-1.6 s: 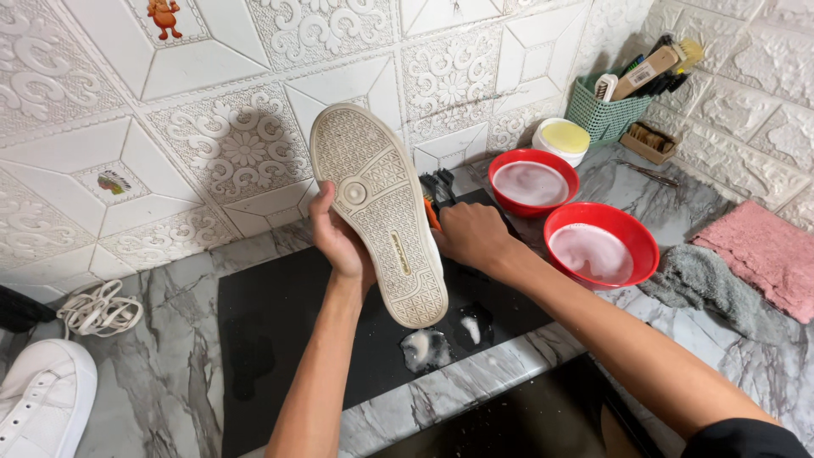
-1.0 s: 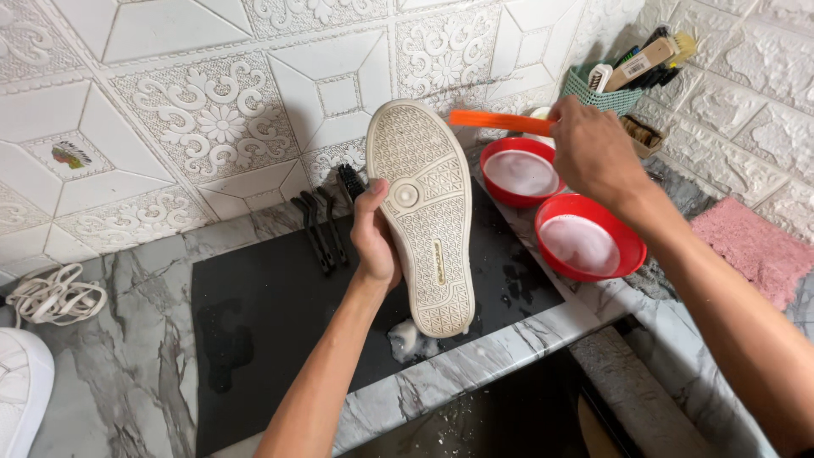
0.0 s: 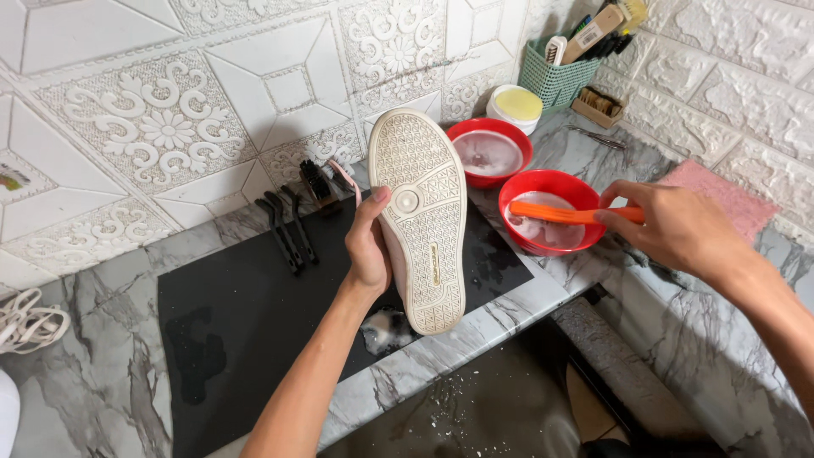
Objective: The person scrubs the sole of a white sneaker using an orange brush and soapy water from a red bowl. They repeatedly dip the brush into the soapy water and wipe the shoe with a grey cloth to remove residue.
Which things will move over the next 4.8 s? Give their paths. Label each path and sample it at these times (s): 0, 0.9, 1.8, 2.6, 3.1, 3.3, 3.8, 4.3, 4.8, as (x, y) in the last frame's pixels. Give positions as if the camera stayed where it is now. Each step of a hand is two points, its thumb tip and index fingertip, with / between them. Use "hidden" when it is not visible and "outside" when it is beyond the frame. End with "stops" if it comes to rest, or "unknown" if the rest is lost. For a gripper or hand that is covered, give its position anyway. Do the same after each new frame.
white sneaker: (418, 220) (439, 227) (429, 223) (424, 220) (420, 221) (428, 221) (430, 213) (432, 218) (430, 208)
orange brush: (579, 216) (519, 250) (496, 218) (482, 285) (518, 236) (490, 266) (463, 284) (468, 233) (457, 258)
left hand: (383, 199)/(409, 172) (415, 208)/(398, 238) (408, 200)/(422, 224) (399, 194)/(421, 199) (446, 206)/(430, 205) (452, 215)/(437, 207) (460, 219)/(448, 210) (457, 214)/(444, 225) (447, 216)/(440, 227)
right hand: (601, 223)/(608, 218) (466, 231)/(526, 251) (482, 187)/(507, 221) (453, 262)/(480, 285) (475, 254)/(525, 233) (457, 254)/(488, 267) (431, 276)/(458, 285) (438, 220)/(474, 235) (413, 255)/(453, 261)

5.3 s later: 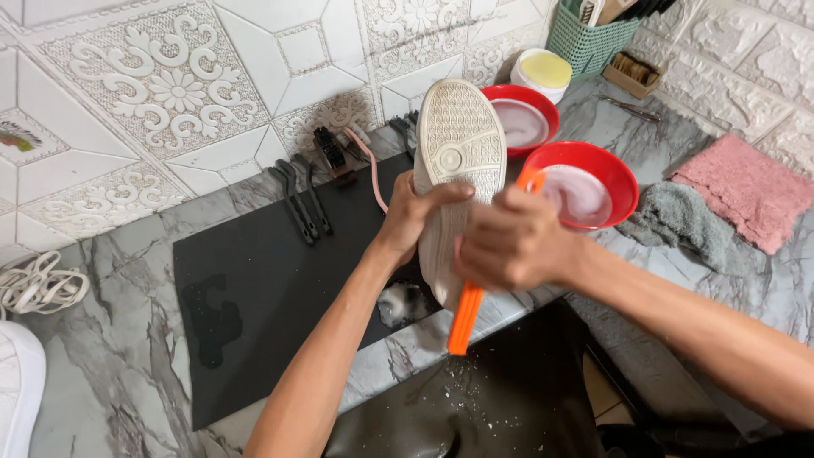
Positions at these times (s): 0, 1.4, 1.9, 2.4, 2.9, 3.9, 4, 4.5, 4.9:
white sneaker: (455, 191) (453, 195) (458, 198) (456, 195) (450, 193) (453, 200) (452, 197) (448, 196) (380, 156)
orange brush: (491, 263) (541, 209) (549, 195) (504, 268) (485, 276) (543, 189) (527, 238) (568, 213) (521, 168)
left hand: (484, 195)/(470, 188) (477, 195)/(460, 183) (479, 198)/(461, 186) (481, 196)/(464, 189) (469, 196)/(458, 187) (478, 198)/(465, 182) (476, 197)/(464, 184) (474, 199)/(461, 180) (394, 138)/(385, 125)
right hand: (455, 256)/(488, 266) (525, 183)/(554, 213) (531, 174)/(563, 202) (472, 257)/(500, 268) (452, 264)/(482, 279) (529, 163)/(555, 195) (509, 205)/(531, 236) (548, 192)/(570, 224) (537, 126)/(563, 170)

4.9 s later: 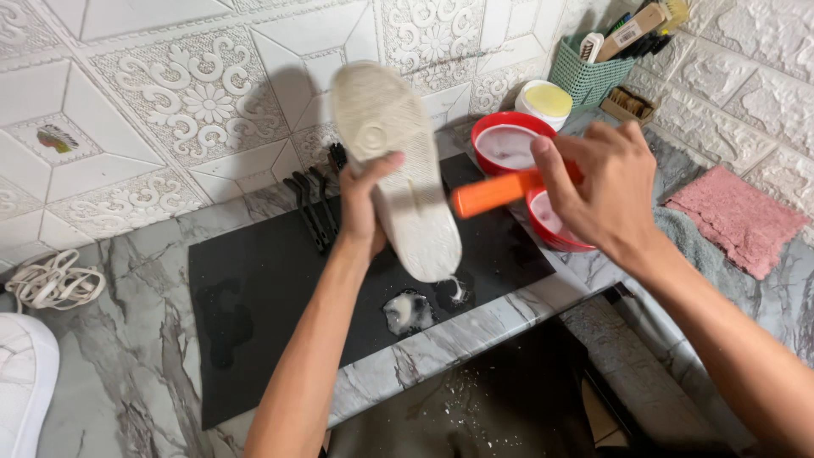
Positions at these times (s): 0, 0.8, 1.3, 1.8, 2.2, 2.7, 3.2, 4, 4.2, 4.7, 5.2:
white sneaker: (397, 172) (334, 160) (458, 201) (461, 211) (443, 204) (439, 205) (417, 191) (403, 178) (435, 192) (443, 203) (442, 215)
orange brush: (532, 184) (427, 161) stops
grey cloth: (693, 252) (693, 252) (693, 252) (699, 155) (484, 260) (502, 240) (521, 294) (573, 199) (578, 191) (489, 278) (691, 228)
left hand: (412, 156)/(402, 144) (331, 144)/(323, 129) (470, 204)/(471, 186) (448, 205)/(465, 179) (435, 191)/(447, 175) (419, 198)/(433, 195) (395, 179)/(404, 157) (377, 171)/(397, 157) (409, 186)/(437, 174) (400, 186)/(434, 161) (403, 193)/(436, 172)
right hand: (543, 151)/(566, 192) (430, 181)/(438, 178) (634, 240)/(650, 206) (671, 186)/(705, 126) (468, 286)/(457, 282) (505, 272)/(464, 268) (547, 306)/(498, 296) (585, 201)/(584, 168) (589, 194)/(583, 179) (511, 301)/(461, 309) (675, 223)/(649, 212)

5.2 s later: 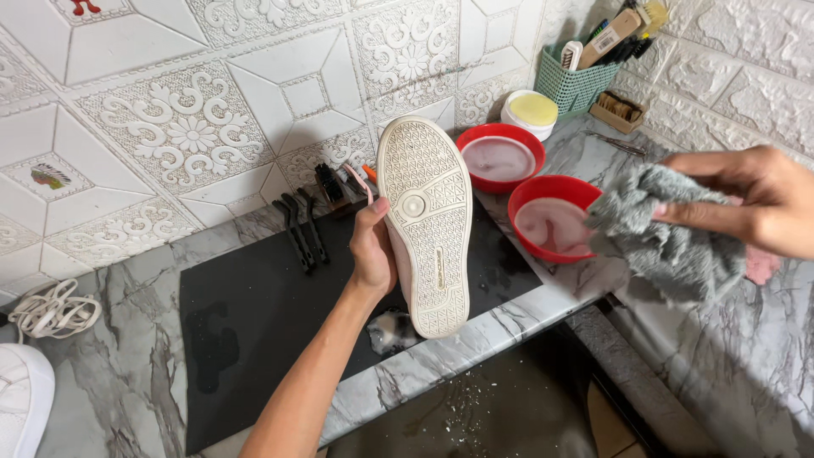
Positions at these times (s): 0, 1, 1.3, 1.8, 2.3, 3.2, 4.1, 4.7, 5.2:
white sneaker: (426, 228) (347, 198) (285, 183) (318, 192) (402, 212) (434, 228) (430, 224) (452, 223) (453, 229)
orange brush: (370, 173) (370, 173) (370, 173) (393, 191) (513, 114) (525, 152) (602, 208) (627, 155) (514, 142)
grey cloth: (664, 235) (643, 260) stops
left hand: (384, 209)/(419, 185) (288, 185)/(332, 164) (217, 176)/(247, 140) (246, 183)/(273, 157) (351, 195)/(376, 166) (396, 208)/(417, 177) (383, 210)/(411, 180) (413, 208)/(453, 200) (418, 214)/(433, 231)
right hand: (662, 227)/(636, 216) (626, 197)/(635, 199) (500, 269)/(496, 247) (398, 225)/(412, 212) (537, 123)/(548, 118) (541, 157)/(540, 154) (627, 228)/(618, 214) (655, 167)/(633, 155) (485, 112)/(506, 163)

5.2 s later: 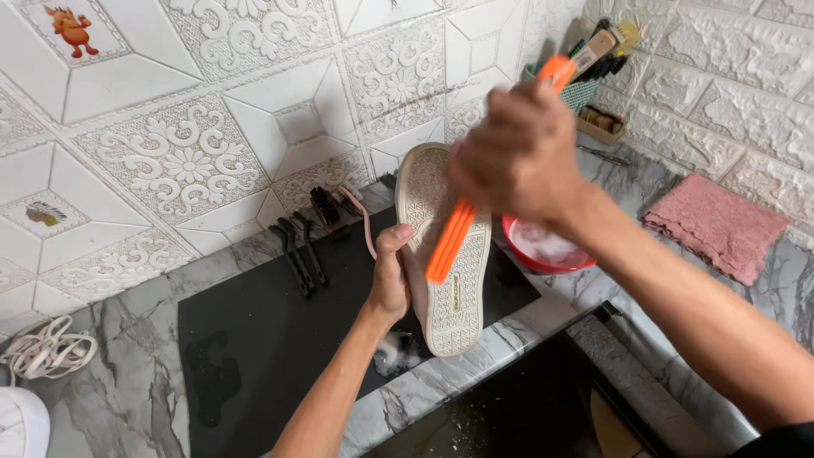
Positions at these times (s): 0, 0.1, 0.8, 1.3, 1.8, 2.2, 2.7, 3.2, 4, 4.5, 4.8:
orange brush: (493, 172) (473, 196) (494, 147) (480, 240) (488, 169) (454, 259) (488, 186) (502, 221) (513, 232) (539, 136) (513, 159)
left hand: (409, 236)/(424, 252) (402, 235)/(433, 227) (411, 235)/(423, 249) (407, 227)/(441, 227) (412, 226)/(442, 222) (412, 230)/(410, 258) (407, 227)/(439, 222) (409, 235)/(425, 214) (394, 230)/(431, 210) (391, 234)/(424, 211) (405, 228)/(419, 202)
right hand: (467, 140)/(489, 186) (443, 173)/(478, 207) (463, 113)/(500, 154) (440, 224)/(481, 248) (470, 147)/(495, 183) (414, 256)/(455, 264) (465, 157)/(487, 198) (471, 207)/(497, 220) (504, 211)/(514, 239) (546, 164)/(549, 130) (528, 176)/(523, 163)

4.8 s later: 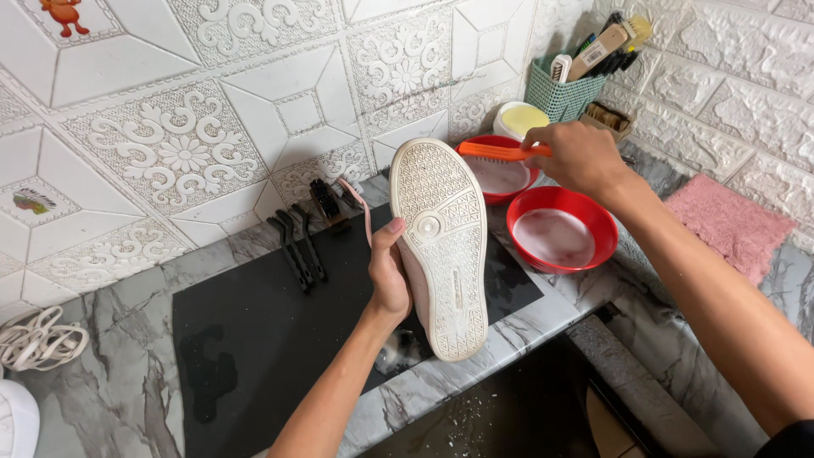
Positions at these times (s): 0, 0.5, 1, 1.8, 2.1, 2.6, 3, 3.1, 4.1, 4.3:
orange brush: (521, 153) (562, 165) (591, 216) (587, 233) (545, 209) (567, 162) (569, 132) (534, 197) (479, 166) (553, 87)
left hand: (410, 223)/(424, 195) (400, 231)/(431, 207) (429, 237)/(441, 230) (447, 234)/(416, 261) (453, 235)/(413, 259) (450, 236)/(411, 261) (450, 238)/(419, 264) (442, 227)/(419, 257) (393, 214)/(429, 227) (392, 217)/(436, 202)
right hand: (535, 170)/(530, 157) (577, 184)/(580, 178) (611, 235)/(611, 222) (537, 212)/(589, 251) (522, 175)/(537, 227) (555, 141)/(560, 189) (562, 118)/(579, 155) (506, 176)/(539, 211) (437, 139)/(478, 186) (536, 87)/(553, 80)

